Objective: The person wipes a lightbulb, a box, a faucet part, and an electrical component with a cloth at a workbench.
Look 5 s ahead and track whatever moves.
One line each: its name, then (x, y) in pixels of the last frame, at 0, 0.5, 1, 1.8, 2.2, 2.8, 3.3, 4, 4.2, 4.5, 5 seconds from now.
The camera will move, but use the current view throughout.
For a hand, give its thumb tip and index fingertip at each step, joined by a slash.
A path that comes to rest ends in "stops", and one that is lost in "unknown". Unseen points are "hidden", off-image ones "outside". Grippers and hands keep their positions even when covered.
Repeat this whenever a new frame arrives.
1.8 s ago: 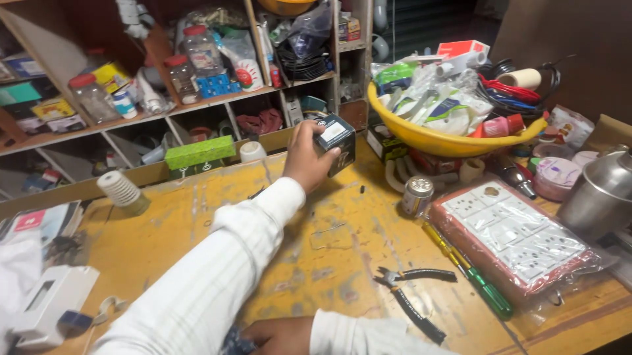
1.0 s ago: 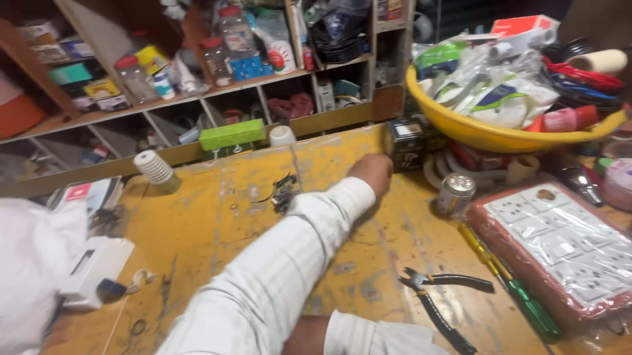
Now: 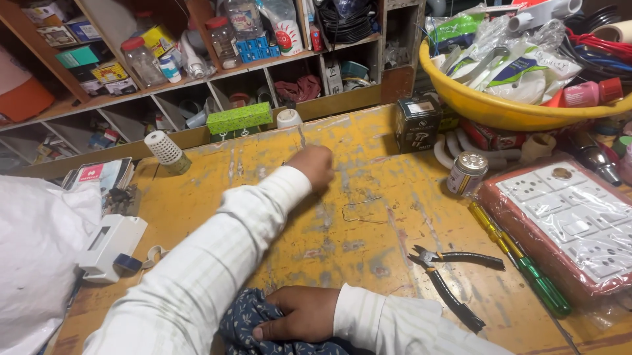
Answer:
white plastic electrical enclosure: (112, 247) (112, 247) (112, 247) (217, 240) (279, 269) (269, 255) (261, 260) (263, 245) (275, 253) (264, 269) (271, 228)
blue patterned cloth: (252, 323) (250, 325) (262, 334) (321, 275) (307, 278) (288, 277) (266, 272) (288, 286) (295, 266) (250, 249) (256, 265)
left hand: (326, 174)/(322, 175) (313, 172)/(314, 171) (212, 191)/(219, 189) (197, 216)/(223, 201) (265, 228)/(286, 212) (258, 229)/(278, 208) (257, 227)/(268, 208) (261, 226)/(259, 206) (270, 229)/(273, 216) (236, 222)/(258, 215) (246, 216)/(265, 213)
right hand: (255, 335)/(266, 337) (256, 335)/(267, 337) (270, 325)/(256, 285) (314, 232)/(309, 213) (293, 252)/(286, 239) (281, 272)/(278, 253) (274, 282)/(264, 261) (299, 258)/(299, 249) (294, 232)/(298, 221) (261, 262)/(257, 240) (270, 274)/(257, 270)

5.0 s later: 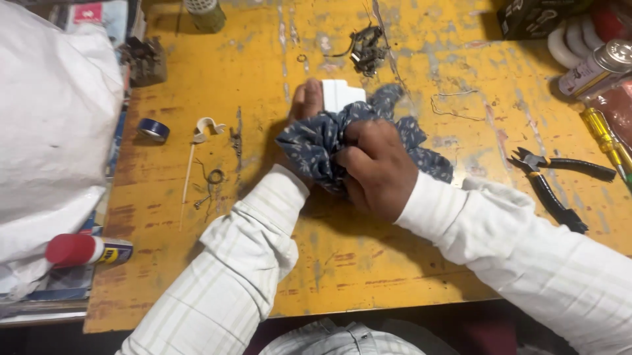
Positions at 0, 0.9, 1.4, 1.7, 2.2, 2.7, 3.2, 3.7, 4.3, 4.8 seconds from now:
white plastic electrical enclosure: (343, 104) (337, 143) (344, 146) (334, 146) (338, 141) (337, 149) stops
blue patterned cloth: (341, 143) (381, 138) (388, 146) (376, 144) (376, 140) (372, 138) (373, 129) (373, 130) (372, 136) (371, 145)
left hand: (312, 83)/(327, 86) (329, 96)/(325, 108) outside/(189, 4) outside (146, 65)/(151, 69) outside outside outside outside (121, 10)/outside
right hand: (354, 157)/(346, 148) (335, 210)/(352, 91) (350, 206)/(354, 102) (337, 204)/(343, 104) (342, 201)/(347, 102) (343, 207)/(347, 102) (342, 202)/(347, 98) (343, 203)/(345, 96) (342, 205)/(345, 100) (345, 207)/(345, 104)

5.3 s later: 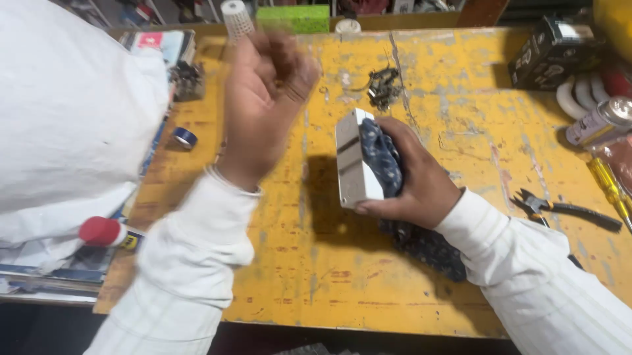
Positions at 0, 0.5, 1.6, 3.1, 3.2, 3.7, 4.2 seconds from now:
white plastic electrical enclosure: (355, 160) (337, 140) (326, 131) (317, 125) (292, 97) (342, 98) (323, 93)
blue patterned cloth: (397, 197) (416, 191) (343, 158) (372, 181) (371, 202) (350, 188) (378, 198)
left hand: (299, 78)/(284, 51) (301, 102)/(322, 103) (296, 94)/(331, 109) (256, 82)/(293, 76) (234, 85)/(266, 75) (331, 98)/(347, 86) (292, 84)/(326, 74)
right hand: (360, 216)/(375, 122) (396, 150)/(409, 118) (326, 195)/(339, 129) (372, 132)/(356, 136) (374, 136)/(356, 138) (361, 160)/(374, 120) (397, 143)/(383, 124)

